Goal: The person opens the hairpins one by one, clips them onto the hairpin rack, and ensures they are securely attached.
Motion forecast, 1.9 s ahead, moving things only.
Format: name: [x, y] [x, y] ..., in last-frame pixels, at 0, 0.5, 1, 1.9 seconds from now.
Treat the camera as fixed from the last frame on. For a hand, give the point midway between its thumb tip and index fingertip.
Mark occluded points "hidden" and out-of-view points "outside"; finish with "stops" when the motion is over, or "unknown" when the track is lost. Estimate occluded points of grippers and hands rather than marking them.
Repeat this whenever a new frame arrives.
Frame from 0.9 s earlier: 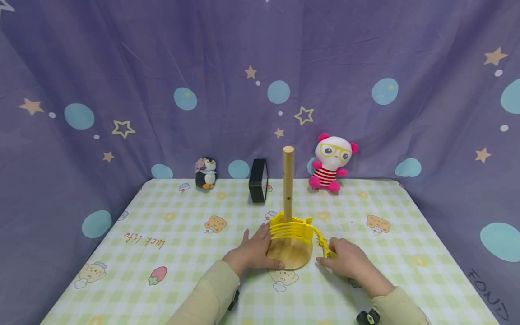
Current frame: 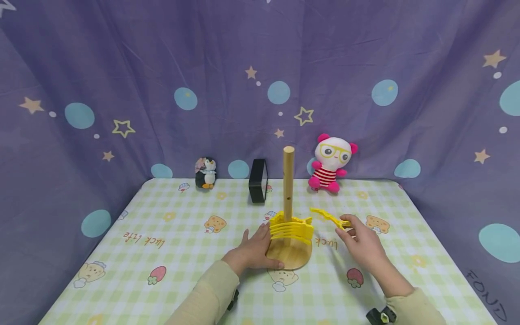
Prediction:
yellow hairpin: [331, 218] [328, 207] [307, 214] [293, 217]
right hand: [331, 223] [335, 217] [310, 218] [302, 215]

